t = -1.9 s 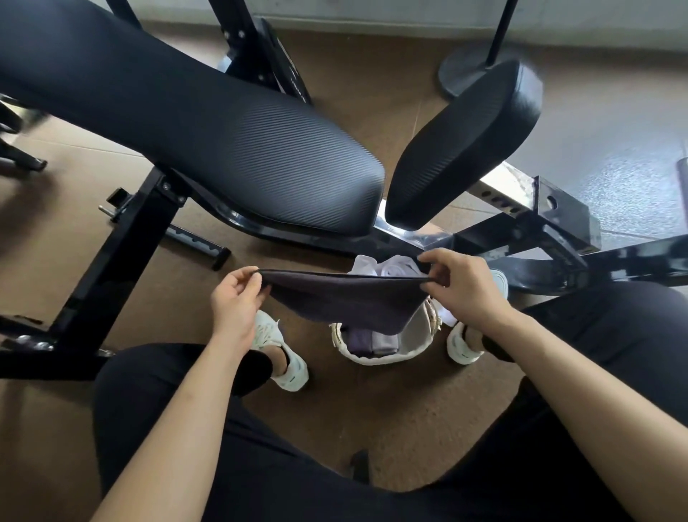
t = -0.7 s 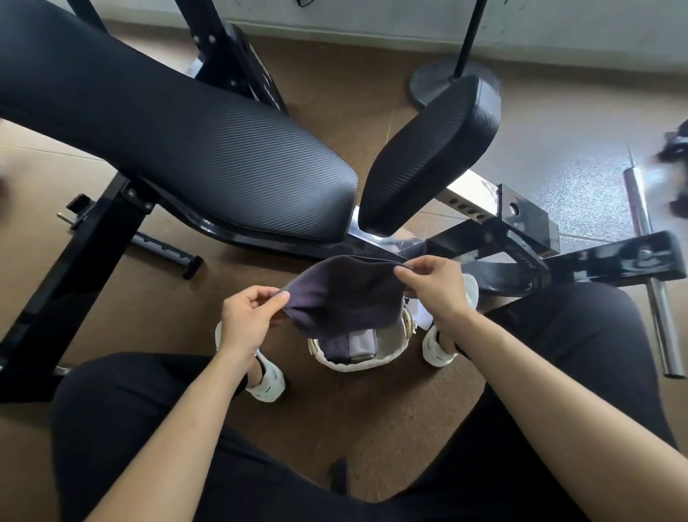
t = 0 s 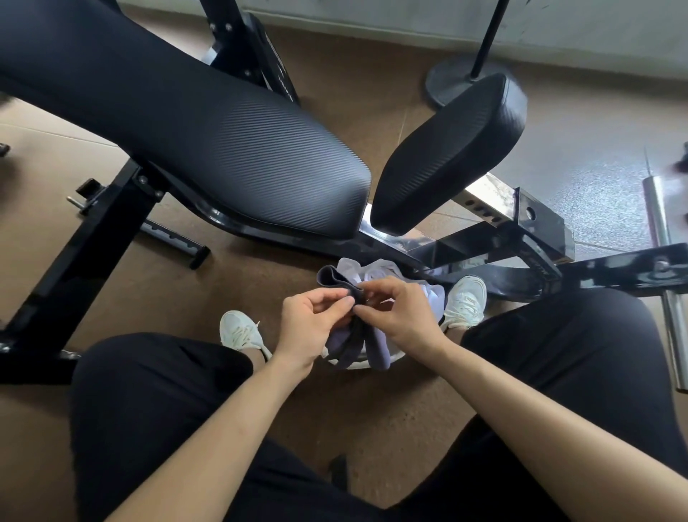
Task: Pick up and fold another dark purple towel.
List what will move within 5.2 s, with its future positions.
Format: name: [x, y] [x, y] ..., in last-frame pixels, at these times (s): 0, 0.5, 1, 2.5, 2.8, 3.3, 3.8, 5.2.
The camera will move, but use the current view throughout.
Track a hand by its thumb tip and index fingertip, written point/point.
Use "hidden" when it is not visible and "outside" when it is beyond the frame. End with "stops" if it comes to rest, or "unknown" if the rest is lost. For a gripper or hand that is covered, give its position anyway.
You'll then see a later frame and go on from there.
dark purple towel: [349, 317] [356, 311] [363, 309] [367, 319] [390, 304] [401, 279] [377, 289] [371, 314]
left hand: [348, 302]/[349, 291] [326, 298]/[335, 276] [324, 288]/[324, 282] [356, 315]/[356, 298] [357, 333]/[358, 325] [332, 321]/[332, 315] [301, 288]/[299, 283] [335, 285]/[350, 281]
right hand: [355, 307]/[353, 289] [370, 292]/[366, 284] [403, 270]/[399, 266] [386, 299]/[363, 277] [428, 277]/[405, 250] [469, 258]/[463, 220] [454, 267]/[452, 231] [360, 313]/[362, 291]

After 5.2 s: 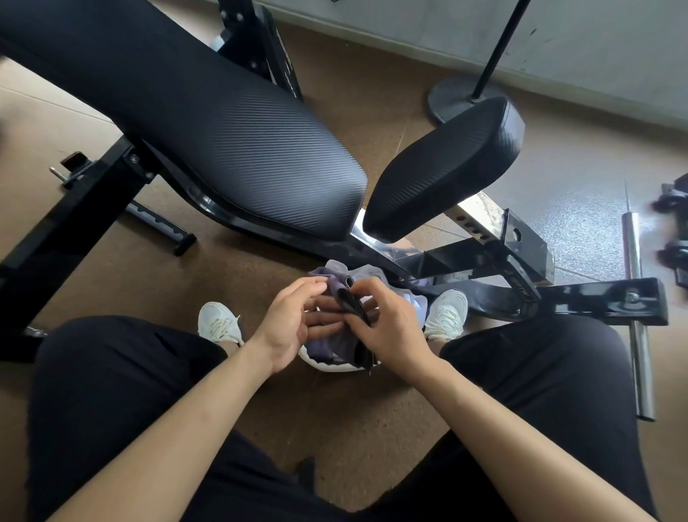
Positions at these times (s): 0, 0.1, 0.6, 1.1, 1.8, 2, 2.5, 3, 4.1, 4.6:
dark purple towel: [356, 317] [360, 314] [339, 328] [349, 315] [350, 306] [345, 307] [341, 313] [355, 312] [389, 334] [384, 335]
white towel: [335, 272] [335, 272] [335, 272] [335, 272] [335, 272] [335, 272] [335, 272] [335, 272] [335, 272] [352, 271]
left hand: [323, 286]/[338, 283] [323, 288]/[335, 281] [332, 297]/[333, 292] [325, 317]/[317, 304] [333, 327]/[342, 282] [333, 326]/[329, 271] [344, 340]/[333, 271] [331, 312]/[343, 278] [341, 318]/[360, 290] [345, 304]/[348, 297]
right hand: [345, 316]/[349, 294] [357, 308]/[360, 291] [351, 329]/[342, 315] [381, 308]/[361, 276] [367, 315]/[375, 268] [370, 323]/[369, 269] [354, 333]/[348, 278] [344, 325]/[357, 272] [391, 339]/[391, 311] [387, 340]/[389, 313]

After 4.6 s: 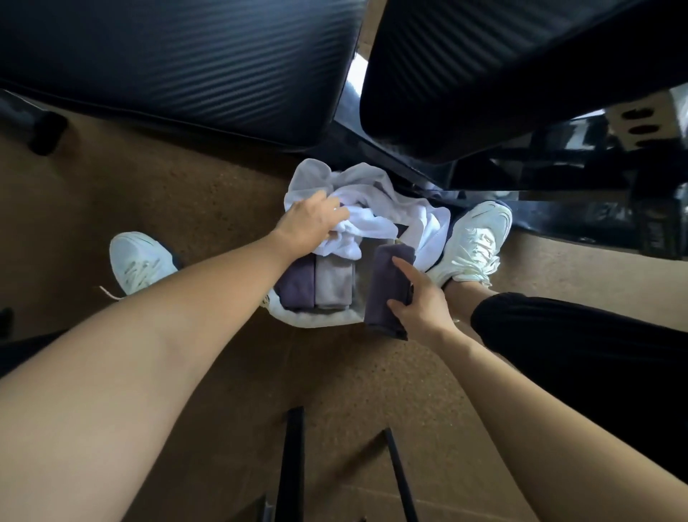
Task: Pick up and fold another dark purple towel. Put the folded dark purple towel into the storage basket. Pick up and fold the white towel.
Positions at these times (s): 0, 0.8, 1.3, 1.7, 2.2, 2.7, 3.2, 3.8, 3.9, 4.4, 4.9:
dark purple towel: [389, 288] [371, 271] [360, 271] [366, 264] stops
white towel: [406, 213] [282, 190] [275, 192] [276, 191] [278, 197] [307, 222] [374, 213] [357, 220] [355, 217] [362, 232] [374, 228]
white towel: [339, 221] [245, 272] [253, 252] [254, 253] [240, 267] [150, 356] outside [211, 40] outside [312, 340] [312, 340]
left hand: [329, 237]/[333, 226] [292, 268]/[281, 256] [298, 271]/[288, 260] [297, 274]/[289, 262] [290, 267]/[282, 259] [163, 257]/[174, 228] unknown
right hand: [394, 301]/[398, 257] [381, 285]/[375, 243] [368, 282]/[366, 246] [358, 291]/[353, 260] [322, 288]/[329, 235] [343, 234]/[358, 238] [467, 214]/[496, 243] [414, 186]/[436, 201] [405, 190]/[423, 203] [371, 203]/[376, 200] [371, 206]/[377, 216]

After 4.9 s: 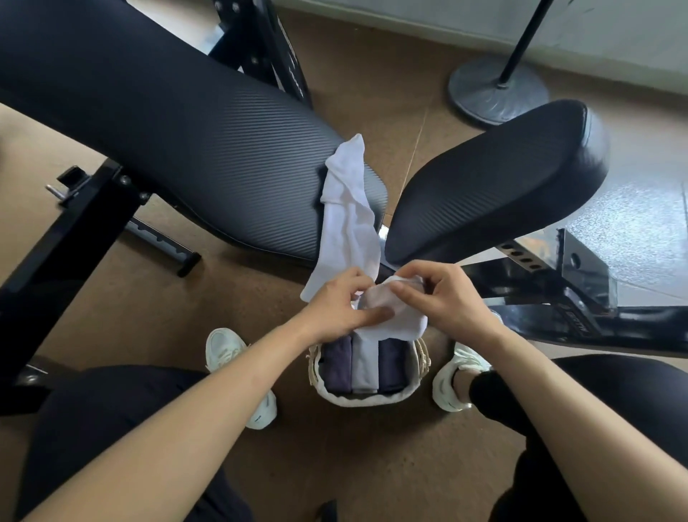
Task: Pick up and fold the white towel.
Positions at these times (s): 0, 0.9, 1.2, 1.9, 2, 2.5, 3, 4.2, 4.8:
white towel: [394, 309] [381, 342] [365, 405] [364, 395] [372, 386] [353, 499] [366, 391] [362, 450] [336, 441]
left hand: [394, 311]/[379, 304] [353, 345]/[351, 349] [373, 369]/[381, 366] [299, 392]/[298, 403] [304, 389]/[304, 400] [358, 449]/[351, 438] [323, 385]/[329, 383] [348, 404]/[362, 390] [316, 393]/[323, 386]
right hand: [391, 283]/[393, 288] [423, 332]/[423, 309] [371, 375]/[369, 368] [480, 334]/[476, 341] [475, 341]/[471, 337] [373, 416]/[377, 423] [414, 389]/[402, 374] [370, 402]/[376, 403] [364, 426]/[380, 431]

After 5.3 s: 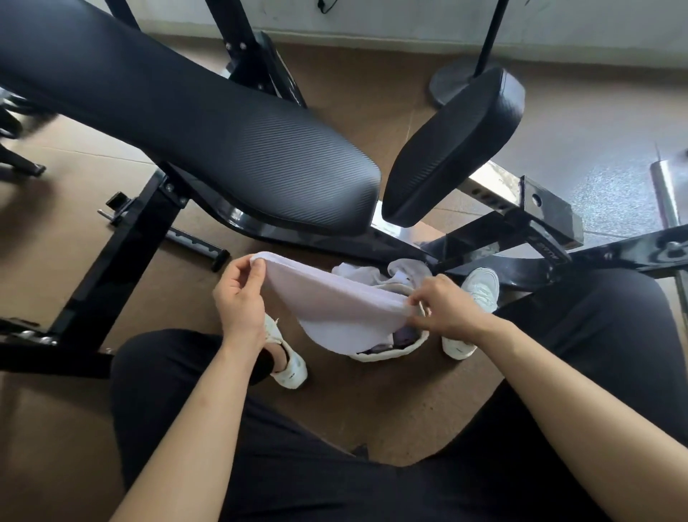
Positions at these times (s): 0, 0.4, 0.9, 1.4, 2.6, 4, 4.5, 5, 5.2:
white towel: [335, 307] [346, 293] [363, 295] [383, 299] [372, 301] [381, 325] [387, 297] [409, 272] [415, 275]
left hand: [256, 259]/[261, 255] [265, 270]/[270, 267] [275, 277]/[280, 278] [330, 287]/[330, 286] [345, 297]/[343, 269] [359, 292]/[363, 287] [376, 321]/[372, 305] [355, 307]/[354, 285] [351, 307]/[364, 281]
right hand: [406, 320]/[415, 321] [427, 276]/[431, 268] [435, 257]/[437, 265] [418, 259]/[414, 261] [379, 291]/[377, 284] [381, 306]/[367, 300] [416, 267]/[393, 243] [467, 247]/[463, 201] [480, 248]/[480, 206]

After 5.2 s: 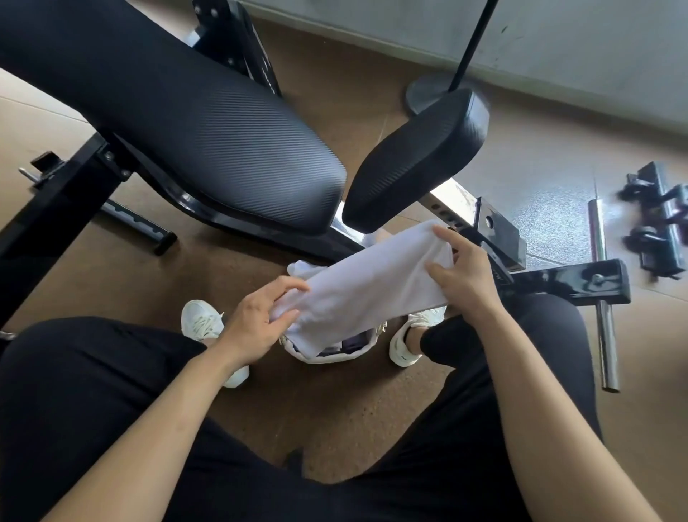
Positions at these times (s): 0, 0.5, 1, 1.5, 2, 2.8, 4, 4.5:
white towel: [365, 286] [350, 285] [308, 315] [313, 314] [316, 326] [324, 318] [330, 298] [325, 297]
left hand: [297, 313]/[313, 289] [294, 314]/[296, 275] [310, 319]/[302, 272] [315, 317]/[307, 271] [307, 291]/[303, 262] [305, 310]/[295, 292] [309, 308]/[326, 286] [322, 336]/[309, 262]
right hand: [432, 265]/[436, 223] [408, 273]/[415, 230] [323, 324]/[310, 287] [308, 334]/[306, 287] [323, 314]/[308, 274] [357, 317]/[328, 281] [325, 325]/[343, 256] [332, 321]/[343, 256]

